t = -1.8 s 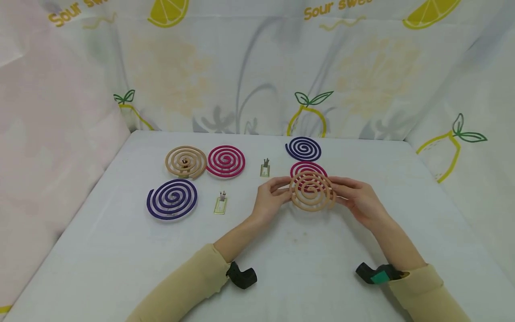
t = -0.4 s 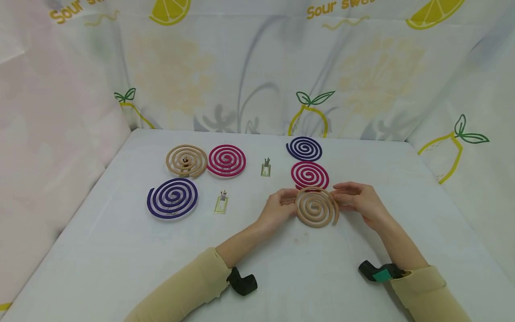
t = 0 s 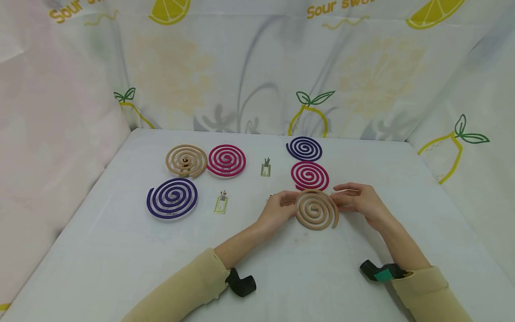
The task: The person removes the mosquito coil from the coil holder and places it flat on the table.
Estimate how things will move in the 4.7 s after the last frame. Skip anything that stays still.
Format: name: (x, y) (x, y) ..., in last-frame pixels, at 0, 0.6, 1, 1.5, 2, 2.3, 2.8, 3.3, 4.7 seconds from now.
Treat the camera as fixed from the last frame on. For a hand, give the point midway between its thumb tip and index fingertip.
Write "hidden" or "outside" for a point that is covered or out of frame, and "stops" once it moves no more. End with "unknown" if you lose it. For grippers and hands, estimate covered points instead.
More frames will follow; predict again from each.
left hand: (295, 203) (296, 204) (296, 203) (294, 203) (295, 204) (294, 203) (294, 203) (275, 175) (201, 149)
right hand: (330, 193) (333, 195) (331, 194) (331, 193) (332, 193) (332, 193) (333, 193) (316, 170) (247, 151)

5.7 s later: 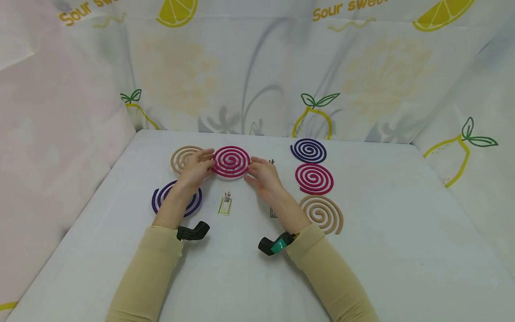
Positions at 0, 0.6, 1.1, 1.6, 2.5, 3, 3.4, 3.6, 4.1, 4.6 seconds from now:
pink mosquito coil: (231, 162) (232, 161) (231, 160) (234, 156) (243, 152) (251, 152) (265, 152) (272, 153) (289, 151) (304, 146)
left hand: (208, 155) (209, 156) (210, 156) (212, 152) (221, 150) (229, 150) (243, 150) (251, 151) (270, 150) (284, 148)
right hand: (245, 162) (246, 161) (246, 159) (249, 155) (258, 152) (265, 151) (280, 152) (287, 153) (306, 152) (320, 146)

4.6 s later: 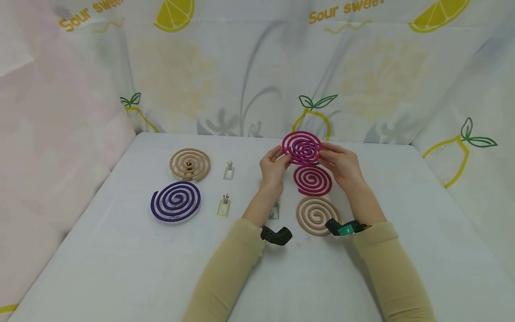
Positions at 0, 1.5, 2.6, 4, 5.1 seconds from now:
pink mosquito coil: (302, 148) (331, 147) (343, 157) stops
left hand: (282, 150) (313, 151) (327, 161) (331, 164) (291, 164)
right hand: (317, 147) (348, 145) (360, 156) (360, 153) (321, 138)

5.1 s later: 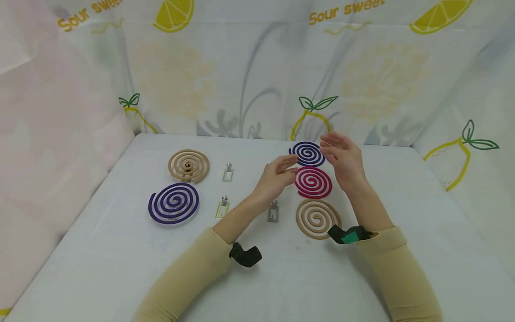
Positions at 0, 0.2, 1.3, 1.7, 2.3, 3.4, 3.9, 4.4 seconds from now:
left hand: (291, 165) (277, 169) (181, 160) (161, 165) (151, 180) (156, 193) stops
right hand: (321, 140) (311, 142) (231, 156) (216, 163) (201, 172) (187, 200) stops

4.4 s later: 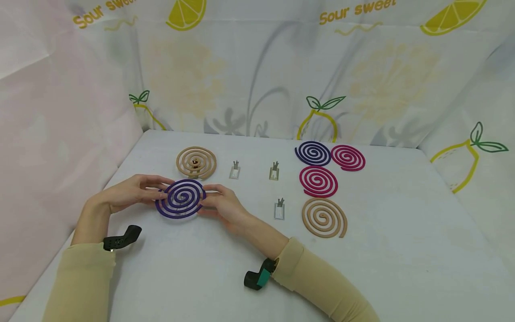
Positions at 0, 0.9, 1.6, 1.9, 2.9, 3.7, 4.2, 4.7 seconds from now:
purple mosquito coil: (180, 199) (180, 197) (183, 190) (188, 186) (209, 177) (250, 174) (274, 176) (292, 175)
left hand: (164, 190) (163, 189) (165, 182) (169, 179) (190, 172) (230, 168) (254, 168) (272, 169)
right hand: (196, 195) (195, 196) (199, 189) (205, 183) (225, 170) (265, 167) (291, 169) (307, 173)

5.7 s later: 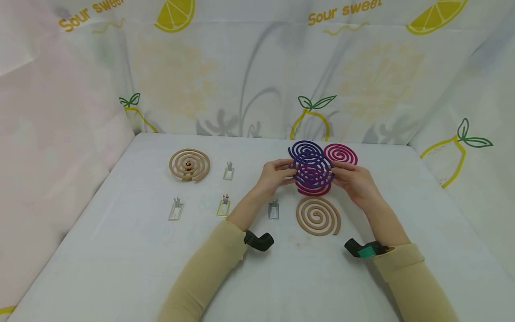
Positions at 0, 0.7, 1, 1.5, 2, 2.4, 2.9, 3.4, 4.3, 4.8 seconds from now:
purple mosquito coil: (312, 171) (335, 164) (341, 165) (345, 170) (348, 174) (351, 176) (352, 181) stops
left hand: (291, 166) (310, 162) (317, 163) (322, 170) (325, 175) (328, 178) (330, 182) (331, 184) (333, 186) (335, 187)
right hand: (329, 166) (351, 161) (357, 162) (361, 165) (363, 169) (366, 172) (366, 175) (365, 175) (370, 175) (371, 174)

